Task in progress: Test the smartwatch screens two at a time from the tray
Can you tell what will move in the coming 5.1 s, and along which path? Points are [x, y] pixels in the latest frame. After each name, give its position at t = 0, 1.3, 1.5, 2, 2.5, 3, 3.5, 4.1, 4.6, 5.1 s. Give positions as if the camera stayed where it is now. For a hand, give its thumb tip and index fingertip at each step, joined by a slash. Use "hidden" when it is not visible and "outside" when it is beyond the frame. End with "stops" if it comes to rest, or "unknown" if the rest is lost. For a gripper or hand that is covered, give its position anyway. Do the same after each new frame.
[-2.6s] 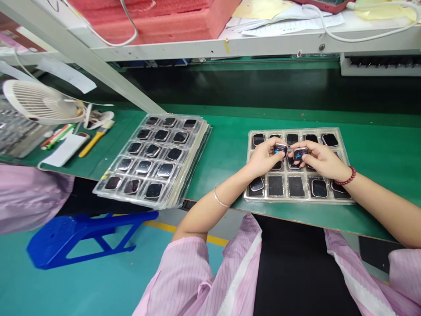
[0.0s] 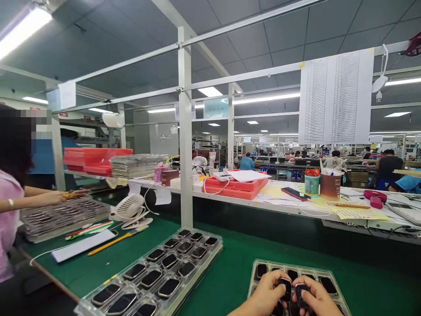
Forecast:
square smartwatch with pink-gold rim: [285, 289] [286, 281] stops
square smartwatch with pink-gold rim: [302, 295] [304, 283] stops
left hand: [287, 290]/[292, 283] [290, 290]/[292, 275] [290, 291]/[293, 276] [290, 291]/[292, 275] [289, 291]/[292, 271] [290, 290]/[291, 272] [287, 294]/[291, 271] [291, 289]/[291, 267] [293, 290]/[292, 271] [295, 287]/[292, 279]
right hand: [294, 291]/[290, 291] [305, 295]/[296, 273] [304, 294]/[295, 275] [303, 293]/[295, 278] [303, 294]/[295, 277] [302, 294]/[295, 277] [304, 297]/[296, 276] [303, 294]/[295, 276] stops

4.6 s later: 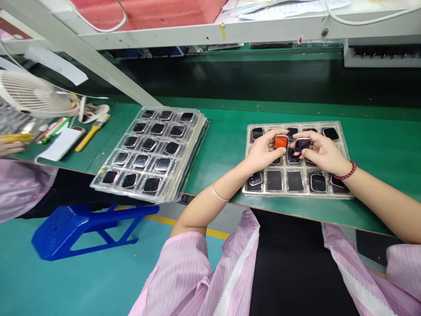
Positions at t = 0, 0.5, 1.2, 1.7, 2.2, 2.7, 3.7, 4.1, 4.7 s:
left hand: [287, 151]/[288, 133] [291, 149]/[287, 141] [288, 141]/[289, 140] [288, 151]/[289, 139] stops
right hand: [299, 153]/[292, 138] [298, 151]/[292, 141] [297, 150]/[295, 148] [298, 152]/[296, 143] [299, 156]/[295, 143] [298, 153]/[294, 144] [301, 154]/[295, 143] [300, 154]/[293, 141] [297, 156]/[293, 131]

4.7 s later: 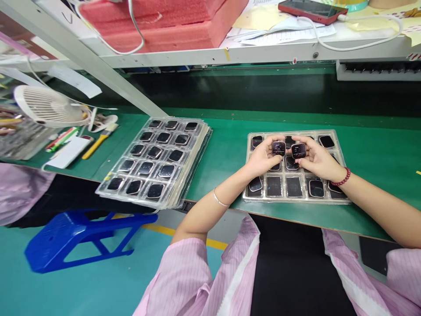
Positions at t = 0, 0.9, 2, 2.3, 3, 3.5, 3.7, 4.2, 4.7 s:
square smartwatch with pink-gold rim: [278, 148] [278, 142] [282, 151] [283, 151] [282, 151] [282, 151] [281, 146] outside [264, 167]
square smartwatch with pink-gold rim: [299, 151] [301, 147] [303, 153] [302, 153] [303, 153] [303, 153] [302, 153] [306, 144] hidden
right hand: [295, 163]/[290, 139] [297, 156]/[297, 139] [295, 160]/[295, 151] [295, 162]/[294, 149] [296, 161]/[294, 151] [297, 161]/[295, 149] [297, 159]/[294, 147] [314, 135]/[300, 134] unknown

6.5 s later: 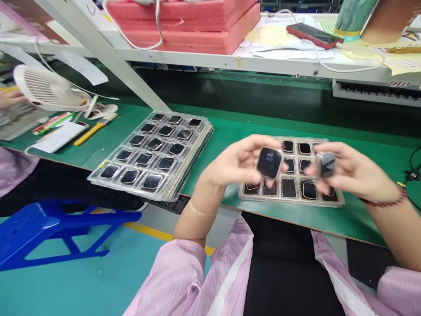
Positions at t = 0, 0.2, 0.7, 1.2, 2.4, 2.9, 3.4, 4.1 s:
square smartwatch with pink-gold rim: [269, 162] [282, 152] [279, 149] stops
square smartwatch with pink-gold rim: [326, 164] [299, 154] [295, 153] [295, 155] hidden [285, 164] [287, 160] [295, 156]
left hand: [259, 185]/[271, 151] [288, 155]/[290, 144] [281, 156]/[283, 145] [283, 157]/[285, 143] [280, 163]/[282, 145] [284, 163]/[283, 145] [286, 157]/[284, 146] [282, 158]/[283, 144]
right hand: [323, 181]/[309, 152] [294, 157]/[289, 148] [293, 160]/[287, 149] [294, 161]/[287, 146] unknown

